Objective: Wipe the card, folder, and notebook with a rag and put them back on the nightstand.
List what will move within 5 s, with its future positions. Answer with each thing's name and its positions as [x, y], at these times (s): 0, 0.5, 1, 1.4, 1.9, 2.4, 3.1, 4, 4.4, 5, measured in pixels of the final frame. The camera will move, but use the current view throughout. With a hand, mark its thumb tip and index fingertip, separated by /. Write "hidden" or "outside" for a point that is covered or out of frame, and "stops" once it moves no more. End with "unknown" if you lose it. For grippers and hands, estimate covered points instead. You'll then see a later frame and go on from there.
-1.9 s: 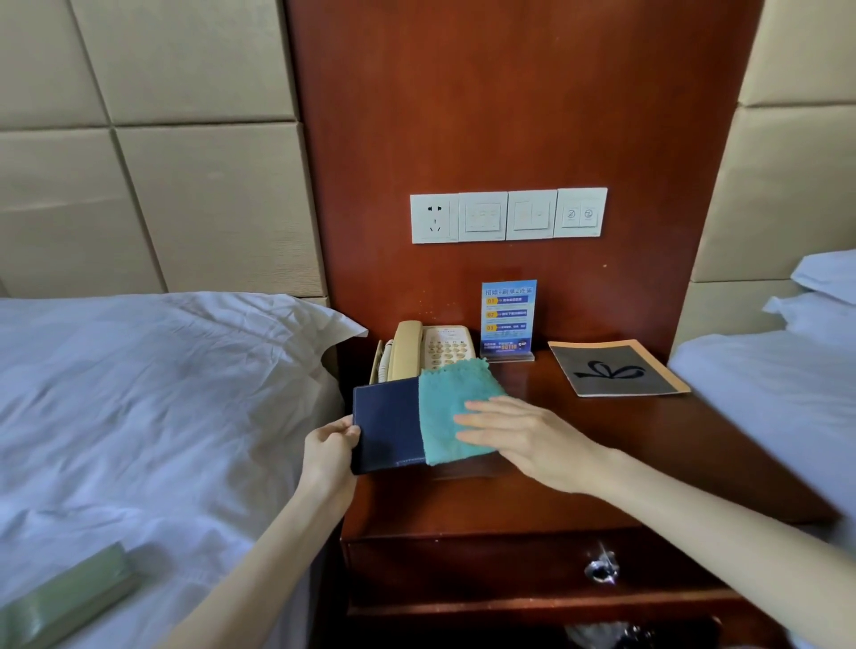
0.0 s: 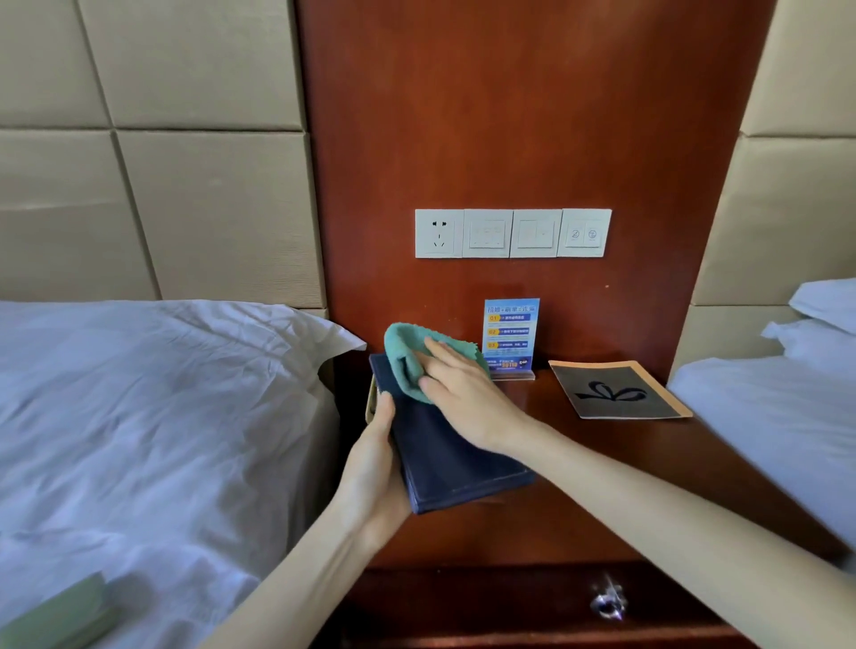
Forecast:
dark blue notebook: [445, 435] [449, 453] [430, 438] [440, 439] [394, 428] [394, 424] [455, 390] [616, 363] [625, 363] [604, 385]
teal cleaning rag: [428, 360] [431, 423] [413, 457] [432, 385] [441, 448] [491, 469] [503, 508] stops
left hand: [392, 394]/[422, 386] [413, 410]/[445, 406] [379, 405]/[434, 419] [389, 396]/[429, 395] [359, 396]/[397, 396] [349, 397]/[378, 394] [437, 387]/[441, 365] [573, 364]/[586, 359] [607, 374]/[600, 367] [595, 423]/[565, 378]
right hand: [423, 372]/[406, 343] [413, 434]/[413, 378] [415, 499]/[391, 436] [434, 400]/[423, 356] [478, 467]/[438, 436] [525, 471]/[490, 457] [494, 435]/[483, 417] [660, 383]/[658, 361] [647, 381]/[651, 364] [643, 395]/[640, 388]

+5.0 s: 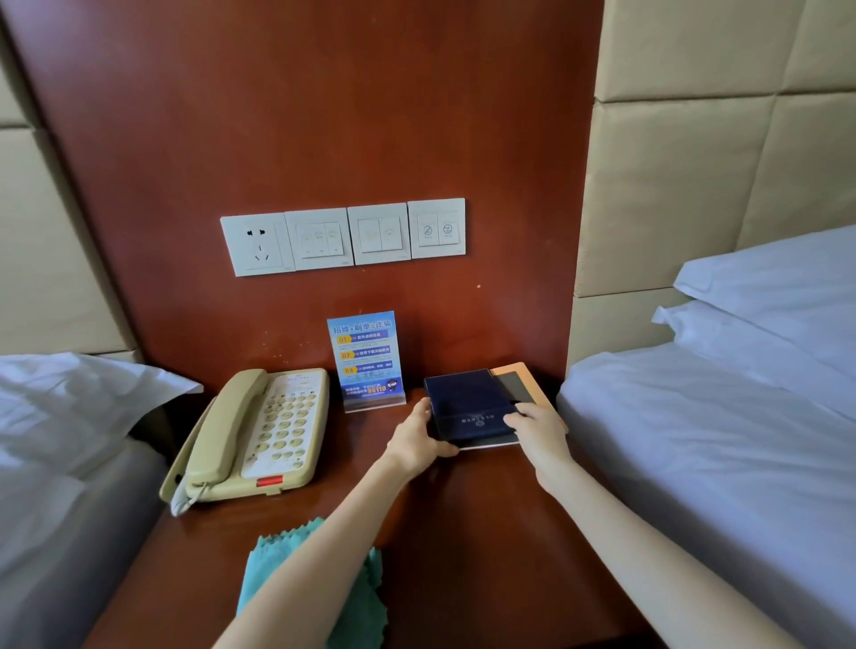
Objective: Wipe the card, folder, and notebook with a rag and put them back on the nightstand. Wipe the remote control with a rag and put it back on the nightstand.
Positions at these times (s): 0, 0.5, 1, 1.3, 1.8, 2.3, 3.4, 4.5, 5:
teal cleaning rag: [321, 591] [321, 591] [321, 591] [322, 590] [285, 573] [157, 588] [220, 517] [255, 518] [298, 561]
pale gray-green remote control: outside outside outside outside outside outside outside [150, 599] [166, 606]
left hand: [458, 455]/[432, 400] [461, 447]/[435, 397] [340, 446]/[351, 432] [215, 501]/[235, 477] outside/[0, 596] outside outside [156, 638]/[161, 558] outside/[157, 573]
right hand: [510, 414]/[512, 403] [508, 432]/[518, 401] [404, 455]/[394, 442] [257, 606]/[266, 564] outside/[197, 628] [67, 592]/[84, 594] [150, 494]/[161, 495] [162, 621]/[136, 566] [199, 521]/[217, 531]

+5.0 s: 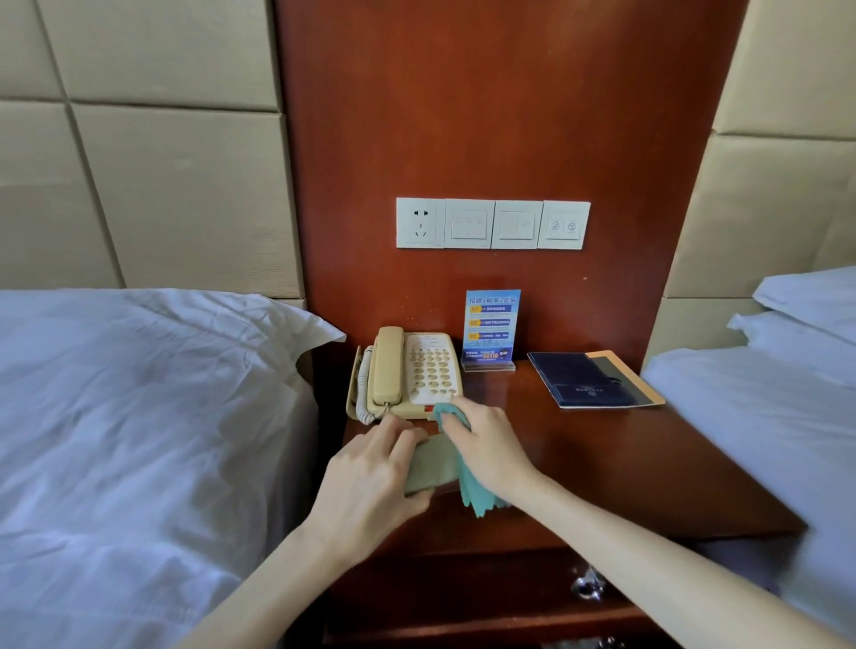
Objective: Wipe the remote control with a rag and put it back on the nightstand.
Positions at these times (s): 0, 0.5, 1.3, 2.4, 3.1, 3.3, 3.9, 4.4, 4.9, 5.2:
teal cleaning rag: [471, 466] [492, 423] [428, 370] [422, 389] [415, 413] [417, 402] [403, 425] [454, 458] [603, 470] [725, 556]
pale gray-green remote control: [428, 463] [447, 429] [403, 405] [400, 414] [397, 381] [397, 368] [391, 365] [425, 399] [503, 438] [576, 459]
left hand: [431, 491]/[421, 440] [389, 397]/[438, 437] [385, 393]/[427, 394] [388, 390]/[431, 397] [399, 405]/[378, 351] [405, 407]/[376, 338] [405, 397]/[371, 343] [427, 433]/[400, 377] [512, 455]/[487, 415] [587, 474]/[558, 432]
right hand: [439, 413]/[439, 426] [461, 363]/[467, 396] [411, 384]/[392, 357] [402, 379]/[378, 362] [417, 375]/[406, 354] [429, 352]/[418, 330] [413, 376]/[390, 361] [459, 404]/[443, 404] [612, 398]/[582, 414] [698, 533]/[688, 509]

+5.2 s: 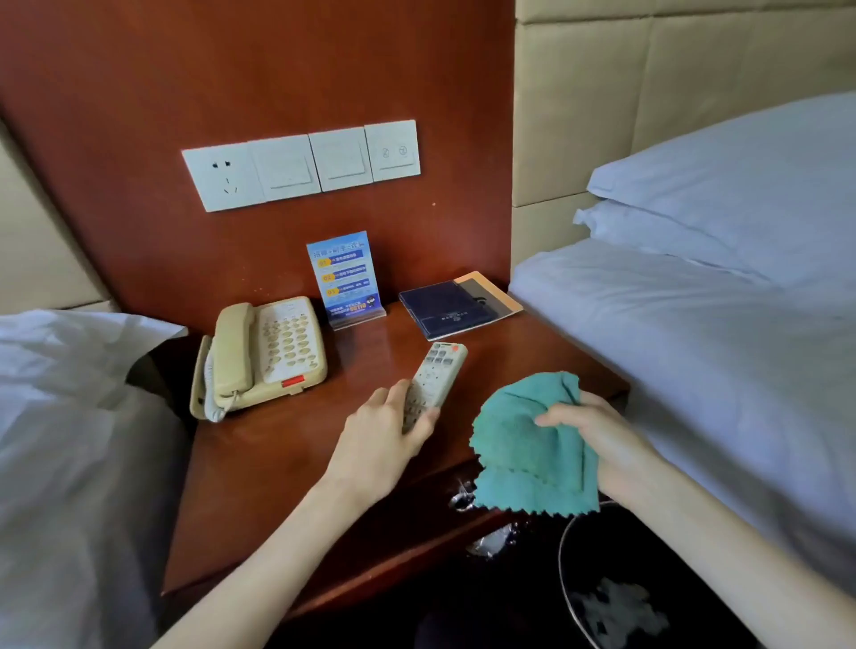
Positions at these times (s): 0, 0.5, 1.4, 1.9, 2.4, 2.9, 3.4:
teal cleaning rag: [535, 446] [594, 554] [565, 552] [565, 552] [565, 552] hidden hidden
pale gray-green remote control: [427, 391] [429, 377] [429, 373] [434, 361] [400, 351] [362, 345] [343, 348]
left hand: [435, 403]/[408, 369] [433, 398]/[403, 369] [432, 396]/[403, 370] [435, 388]/[412, 360] [410, 370]/[383, 350] [373, 390]/[352, 363] [343, 384]/[348, 371]
right hand: [535, 424]/[522, 407] [604, 532]/[592, 518] [611, 522]/[607, 506] [531, 370]/[526, 360] [405, 341]/[398, 329] [361, 328]/[365, 330] [342, 328]/[353, 331]

